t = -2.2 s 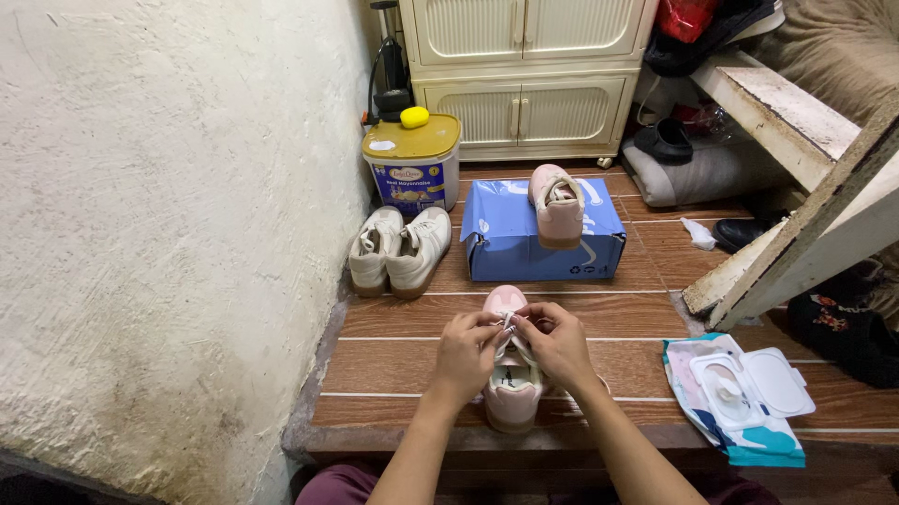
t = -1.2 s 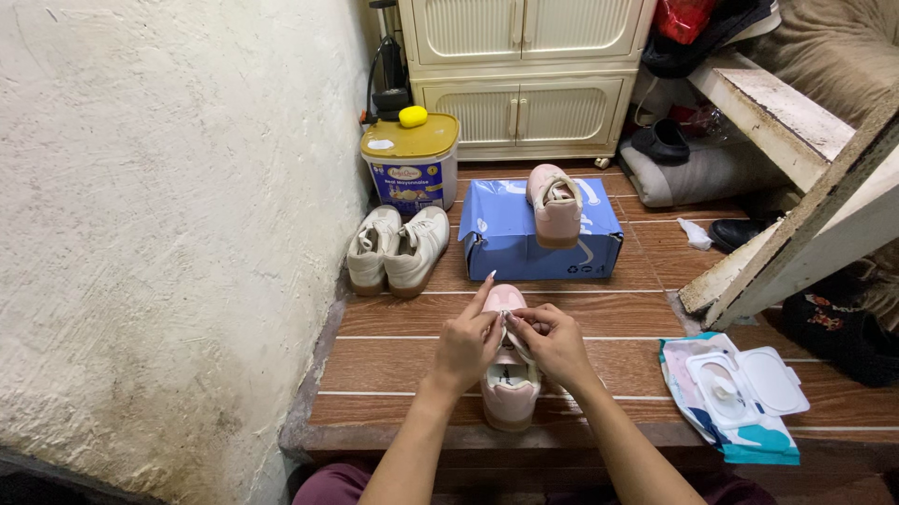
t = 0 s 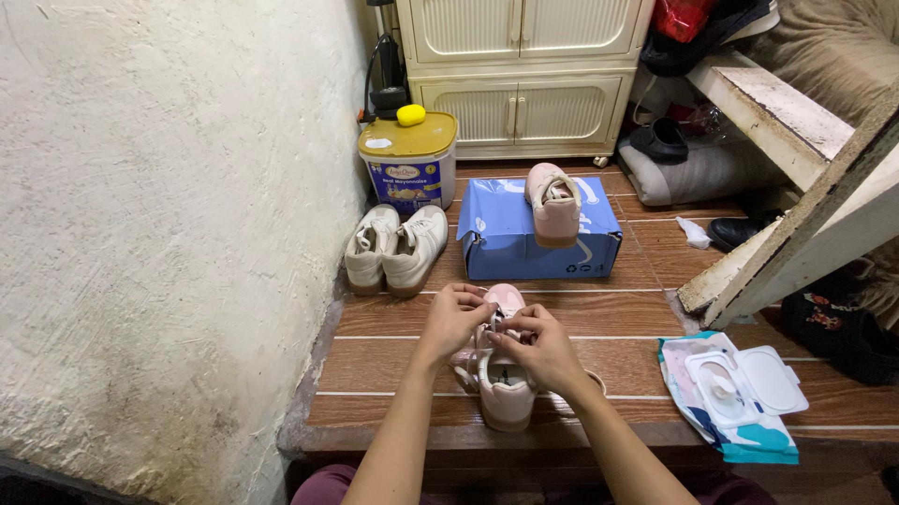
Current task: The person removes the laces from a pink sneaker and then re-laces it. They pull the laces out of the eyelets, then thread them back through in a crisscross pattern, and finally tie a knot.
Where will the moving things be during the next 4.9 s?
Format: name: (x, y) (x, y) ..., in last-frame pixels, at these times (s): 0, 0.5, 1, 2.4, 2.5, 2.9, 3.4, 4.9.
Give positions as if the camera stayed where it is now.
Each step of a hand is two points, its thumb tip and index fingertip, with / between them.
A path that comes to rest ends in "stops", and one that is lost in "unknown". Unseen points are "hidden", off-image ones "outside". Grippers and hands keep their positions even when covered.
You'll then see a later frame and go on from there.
left hand: (494, 306)/(484, 305) (490, 316)/(496, 314) (495, 337)/(501, 326) (483, 291)/(484, 290) (484, 295)/(484, 293) (484, 311)/(486, 307) (498, 333)/(497, 327) (490, 323)/(499, 320)
right hand: (493, 339)/(497, 330) (496, 325)/(499, 326) (503, 311)/(501, 317) (494, 338)/(496, 330) (492, 340)/(495, 332) (498, 318)/(498, 324) (507, 302)/(505, 304) (512, 299)/(502, 296)

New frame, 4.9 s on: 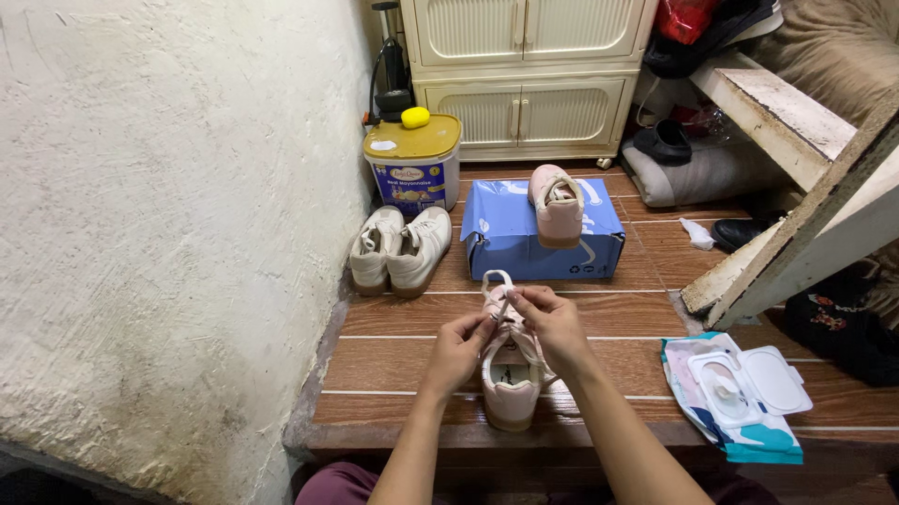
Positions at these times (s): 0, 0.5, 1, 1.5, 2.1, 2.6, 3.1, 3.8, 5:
white shoelace: (501, 306) (494, 303) (486, 322) (500, 325) (510, 331) (512, 333) (518, 330) stops
left hand: (493, 321)/(502, 318) (466, 304)/(477, 308) (357, 299)/(375, 291) (384, 309)/(402, 317) (504, 356)/(510, 311) (501, 349)/(505, 316) (509, 343)/(508, 318) (519, 329)/(518, 310) (519, 316)/(519, 313)
right hand: (514, 297)/(505, 294) (508, 304)/(502, 302) (512, 326)/(509, 318) (522, 332)/(524, 330) (514, 341)/(523, 328) (521, 333)/(530, 326) (528, 329)/(535, 324) (526, 320)/(528, 309) (525, 336)/(523, 331)

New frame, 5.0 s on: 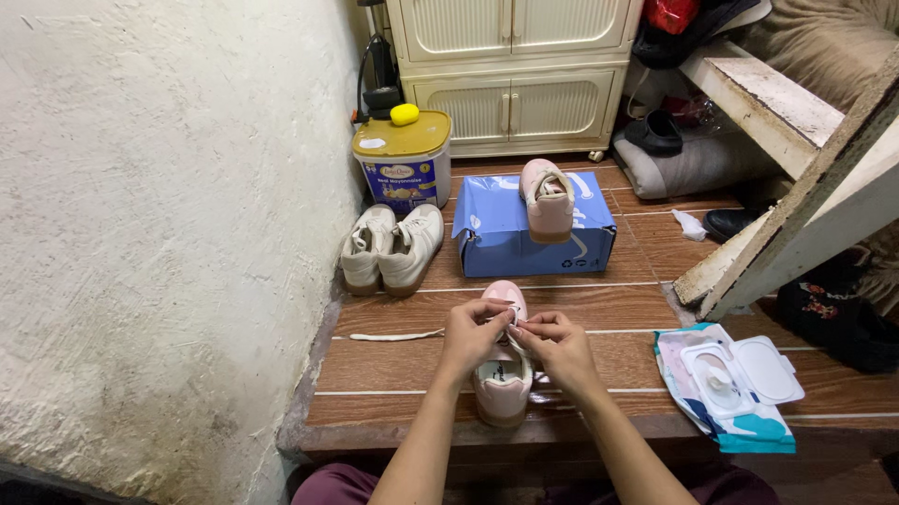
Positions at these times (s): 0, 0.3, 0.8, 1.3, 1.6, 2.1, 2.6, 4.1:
white shoelace: (511, 324) (511, 323) (511, 322) (518, 319) (517, 314) (515, 314) (515, 318) (526, 312)
left hand: (509, 314)/(510, 311) (507, 313)/(508, 309) (505, 314)/(507, 310) (510, 317)/(510, 315) (509, 320)/(504, 308) (519, 331)/(515, 328) (510, 295)/(509, 295) (523, 323)/(517, 315)
right hand: (516, 333)/(514, 329) (515, 332)/(515, 321) (515, 329)/(515, 327) (526, 312)/(523, 313) (524, 303)/(522, 304) (523, 305)/(519, 303) (533, 311)/(517, 314) (539, 302)/(533, 295)

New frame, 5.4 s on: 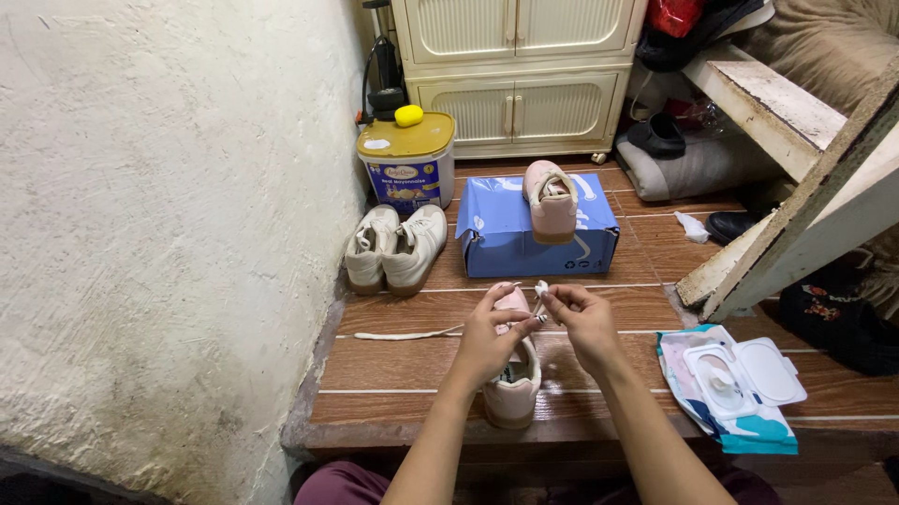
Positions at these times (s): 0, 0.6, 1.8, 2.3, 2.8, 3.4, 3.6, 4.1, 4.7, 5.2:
white shoelace: (535, 311) (526, 304) (510, 318) (511, 321) (510, 325) (510, 323) (521, 322) (541, 330) (518, 339) (507, 337)
left hand: (537, 325)/(529, 319) (522, 300)/(522, 302) (503, 354)/(505, 294) (492, 351)/(504, 313) (492, 352)/(507, 343) (497, 353)/(493, 318) (497, 351)/(493, 316) (498, 353)/(499, 324) (495, 351)/(504, 329) (501, 353)/(495, 316)
right hand: (545, 298)/(543, 293) (548, 299)/(542, 288) (513, 351)/(516, 304) (530, 343)/(521, 314) (527, 342)/(510, 310) (525, 319)/(523, 315) (569, 294)/(562, 287) (692, 294)/(692, 286) (580, 356)/(575, 327) (523, 359)/(539, 340)

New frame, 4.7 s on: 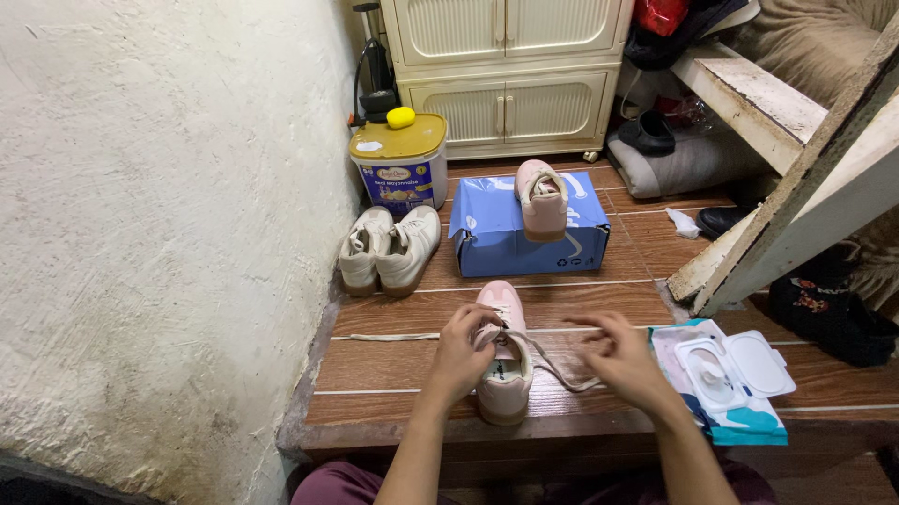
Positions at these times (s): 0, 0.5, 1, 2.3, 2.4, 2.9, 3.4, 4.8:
left hand: (489, 346)/(498, 324) (495, 348)/(489, 312) (495, 345)/(483, 322) (486, 343)/(481, 321) (486, 343)/(481, 320) (488, 344)/(482, 323) (489, 344)/(483, 332) (486, 347)/(483, 337)
right hand: (573, 349)/(568, 321) (517, 353)/(532, 335) (505, 320)/(520, 317) (506, 347)/(514, 321) (505, 346)/(512, 321) (503, 347)/(511, 322) (509, 324)/(508, 325) (499, 317)/(509, 318)

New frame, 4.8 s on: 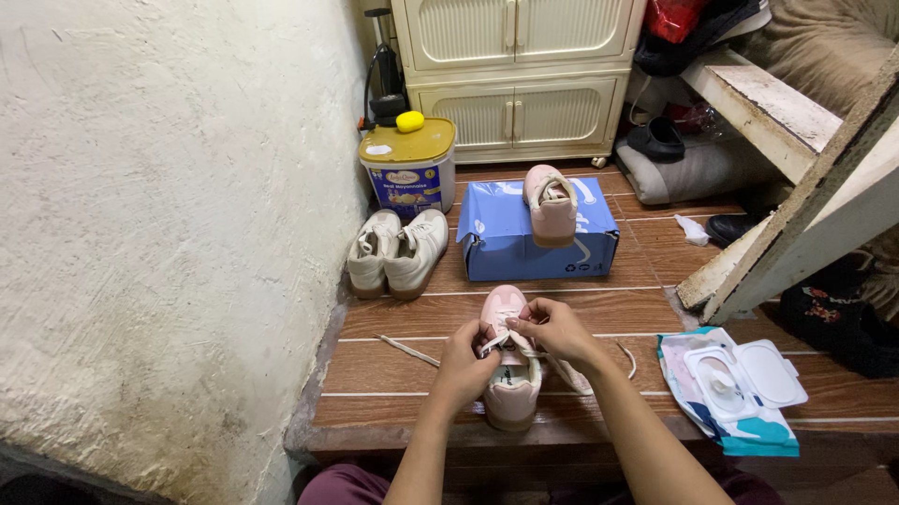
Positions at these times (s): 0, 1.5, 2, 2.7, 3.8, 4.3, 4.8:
right hand: (509, 324)/(519, 325) (521, 309)/(519, 312) (515, 330)/(522, 316) (532, 305)/(528, 318) stops

